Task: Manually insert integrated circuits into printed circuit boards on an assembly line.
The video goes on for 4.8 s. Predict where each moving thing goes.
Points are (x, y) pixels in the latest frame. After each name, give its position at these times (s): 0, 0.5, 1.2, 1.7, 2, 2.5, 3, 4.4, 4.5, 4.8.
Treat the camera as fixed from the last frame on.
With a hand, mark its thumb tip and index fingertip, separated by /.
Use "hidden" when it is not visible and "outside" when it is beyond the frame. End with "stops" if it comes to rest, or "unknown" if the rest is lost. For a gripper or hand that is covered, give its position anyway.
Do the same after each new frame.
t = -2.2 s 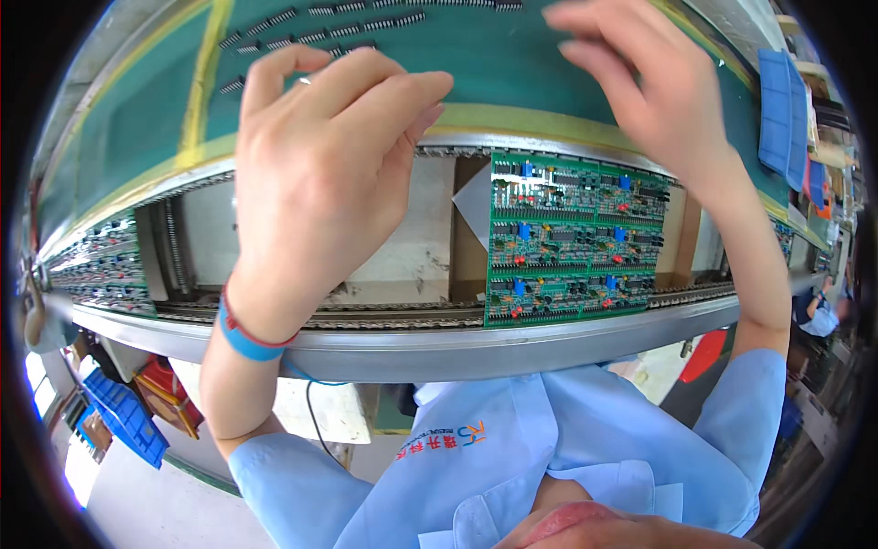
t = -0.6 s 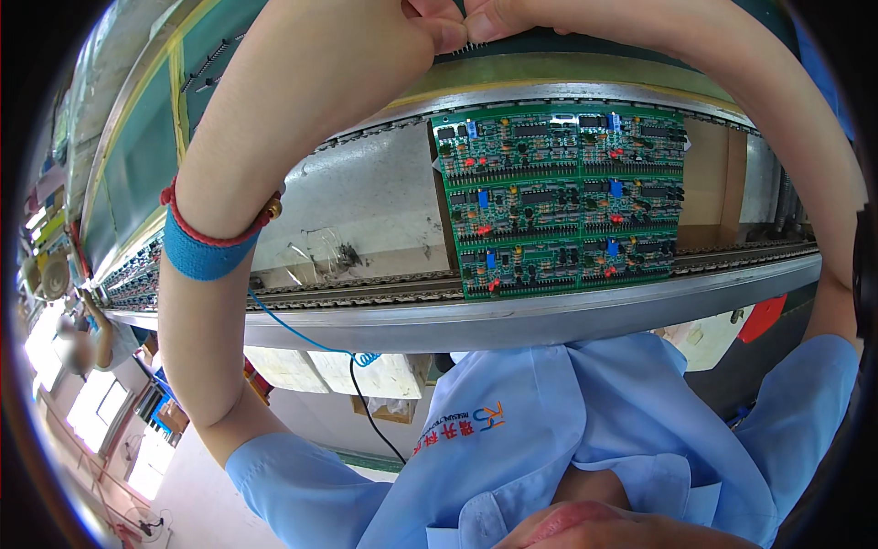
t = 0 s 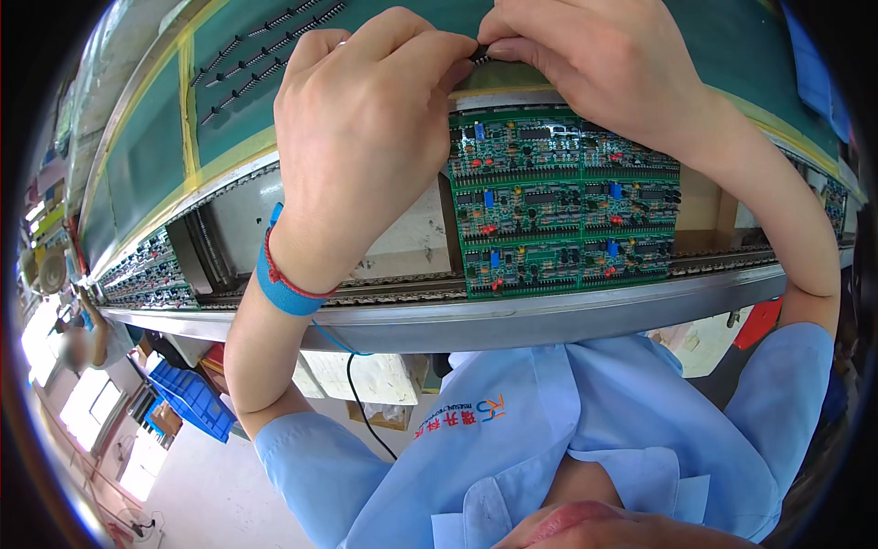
green circuit board panel: (573, 209) (573, 209) (573, 209) (573, 209) (573, 209) (573, 209) (573, 209) (554, 217) (554, 220) (592, 230)
black IC chip: (480, 56) hidden hidden hidden (553, 260) (560, 250) (562, 246) (545, 246) stops
left hand: (444, 61)/(470, 46) (426, 75)/(470, 58) (424, 72)/(468, 52) (461, 50)/(464, 18) (373, 48)/(359, 13) (347, 157)/(332, 126) (375, 161)/(366, 132) (421, 155)/(417, 141) (422, 164)/(418, 149) (436, 181)/(435, 179)
right hand: (509, 56)/(512, 41) (489, 66)/(485, 58) (484, 51)/(486, 40) (508, 39)/(509, 24) (571, 262)/(562, 249) (579, 255)/(568, 245) (580, 250)/(572, 234) (561, 342)/(544, 327) (552, 351)/(536, 339) (511, 367)/(492, 349)

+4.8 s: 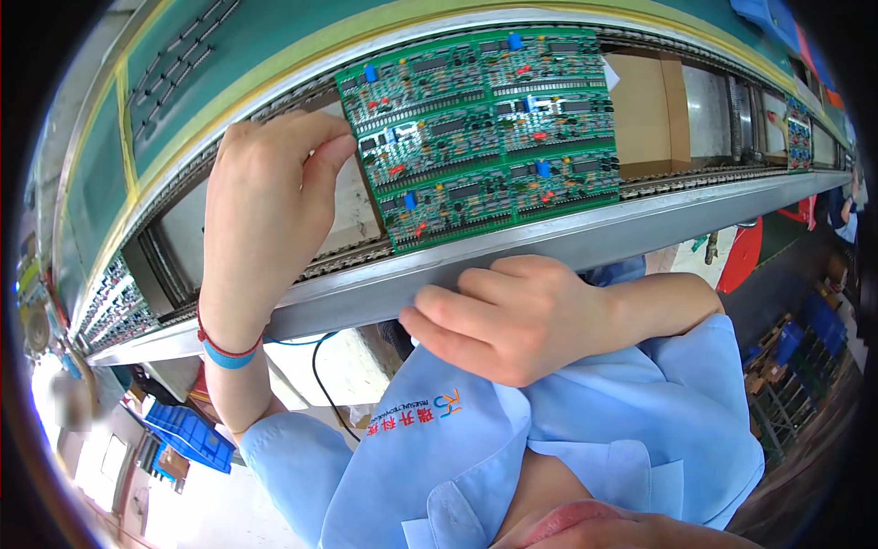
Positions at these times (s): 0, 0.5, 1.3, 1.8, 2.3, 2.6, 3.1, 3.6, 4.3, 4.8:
green circuit board panel: (488, 140) (521, 120) (676, 115) (782, 125) (790, 127) stops
green circuit board panel: (121, 309) (121, 309) (121, 309) (135, 293) (141, 264) (170, 246) (307, 171) (435, 146) stops
black IC chip: hidden hidden hidden hidden hidden hidden hidden hidden outside (399, 3)
left hand: (336, 142)/(337, 141) (349, 139)/(346, 141) (409, 112)/(398, 103) (126, 317)/(110, 310) (129, 302)/(115, 301) (147, 294)/(131, 288) (256, 266)/(210, 229) (269, 93)/(265, 64) outside (373, 6)/(359, 24)
right hand: (457, 331)/(427, 311) (419, 305)/(376, 272) (580, 207)/(562, 168) (718, 122)/(718, 108) (744, 116)/(745, 112) (776, 206)/(754, 205) unknown

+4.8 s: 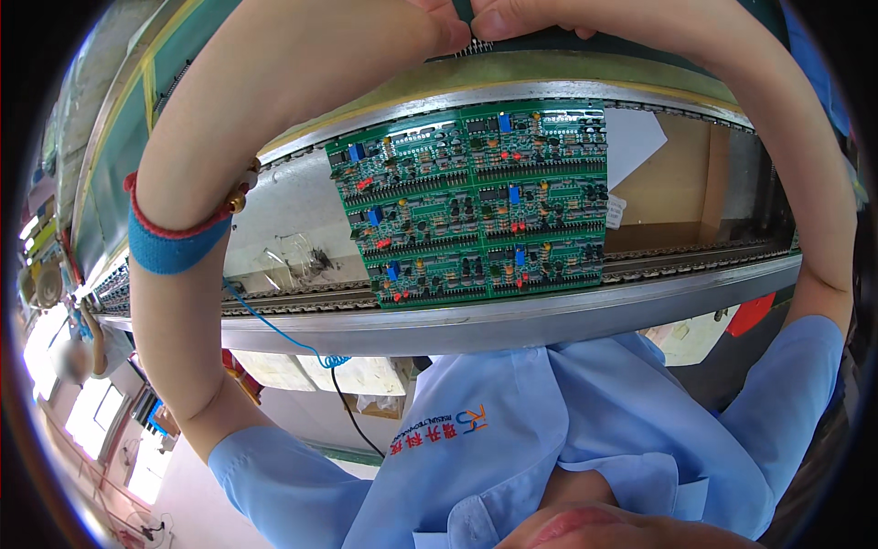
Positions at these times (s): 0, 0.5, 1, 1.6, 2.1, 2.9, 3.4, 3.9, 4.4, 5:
black IC chip: (473, 45) (489, 46) (475, 38) hidden hidden (579, 125) (572, 126) stops
left hand: (445, 44)/(426, 59) (465, 58)/(440, 69) (481, 40)/(468, 33) (459, 46)/(485, 28) (456, 62)/(476, 46) (331, 96)/(350, 49) (325, 119)/(341, 81) (329, 122)/(346, 84) (211, 56)/(213, 38) (393, 47)/(386, 33)
right hand: (479, 32)/(509, 32) (505, 37)/(518, 31) (515, 53)/(506, 29) (553, 61)/(528, 29) (564, 72)/(534, 37) (617, 128)/(609, 115) (614, 131)/(606, 114) (617, 145)/(603, 115) outside (429, 47)/(456, 44)

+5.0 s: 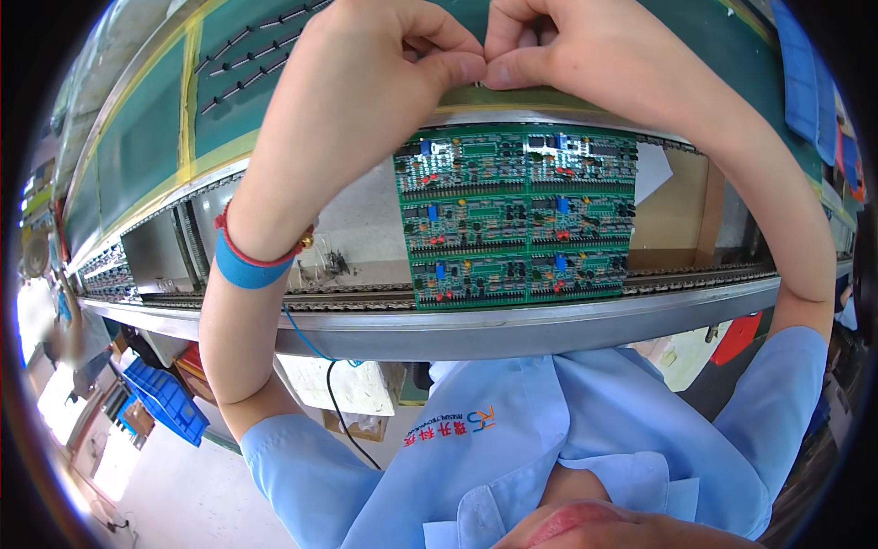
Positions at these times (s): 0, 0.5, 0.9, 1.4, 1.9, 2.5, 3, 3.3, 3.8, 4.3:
black IC chip: (481, 82) (489, 84) (491, 82) (504, 83) hidden hidden hidden (485, 147) (479, 149) (473, 152)
left hand: (459, 67)/(451, 54) (463, 75)/(447, 63) (468, 71)/(459, 76) (469, 79)/(483, 60) (459, 67)/(488, 55) (445, 72)/(487, 61) (453, 63)/(476, 37) (378, 96)/(362, 12) (321, 124)/(290, 72) (283, 141)/(266, 104)
right hand: (493, 73)/(511, 74) (495, 76)/(522, 79) (500, 71)/(522, 75) (526, 89)/(534, 70) (554, 86)/(552, 69) (556, 103)/(545, 81) (519, 57)/(532, 44) (516, 151)/(512, 139) (529, 149)/(516, 142) (518, 151)/(511, 145)

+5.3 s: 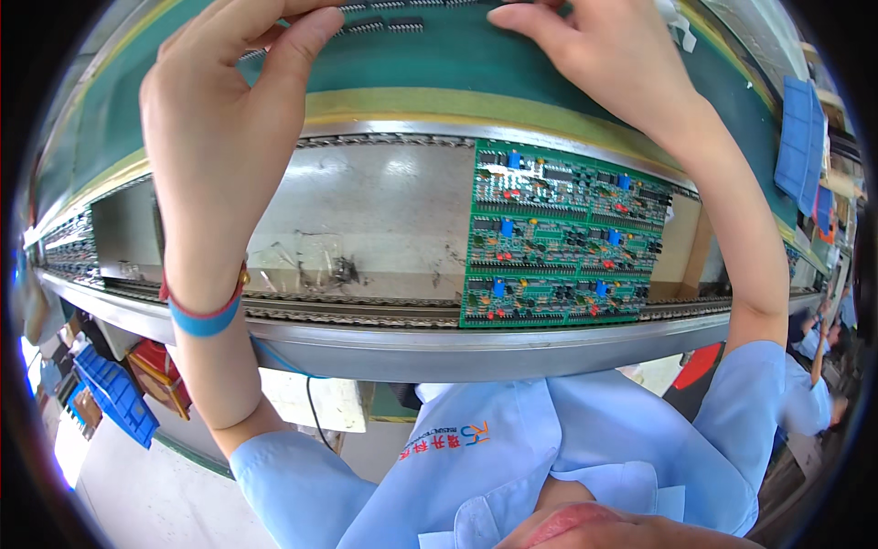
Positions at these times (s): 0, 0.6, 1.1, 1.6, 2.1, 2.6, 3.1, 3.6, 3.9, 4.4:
black IC chip: hidden (554, 111) (553, 111) (563, 114) (577, 118) (577, 101) (577, 85) (576, 71) (650, 180) (635, 244)
left hand: (317, 27)/(328, 2) (511, 99)/(521, 79) (529, 91)/(515, 89) (535, 104)/(525, 105) (520, 107)/(550, 98) (518, 89)/(565, 87) (537, 97)/(562, 88) (533, 64)/(549, 43) (509, 65)/(511, 31) (476, 114)/(498, 68)
right hand: (506, 20)/outside (573, 114)/(584, 112) (563, 101)/(574, 107) (572, 107)/(588, 114) (602, 141)/(607, 123) (594, 102)/(607, 89) (600, 121)/(602, 98) (601, 81)/(618, 82) (658, 184)/(670, 169) (646, 250)/(652, 238)

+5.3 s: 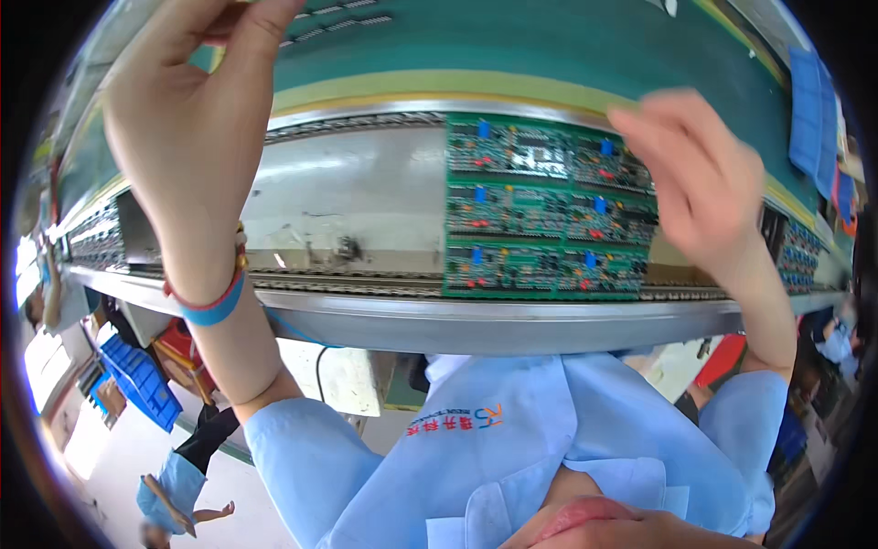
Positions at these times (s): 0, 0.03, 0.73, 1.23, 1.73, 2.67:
left hand: (282, 32)/outside (268, 16)/outside (483, 51)/(484, 46) (503, 59)/(477, 62) (502, 56)/(485, 59) (461, 63)/(507, 49)
right hand: (623, 146)/(615, 121) (599, 111)/(588, 86) (539, 54)/(548, 51) (539, 62)/(541, 60) (532, 59)/(548, 65) (581, 72)/(576, 52)

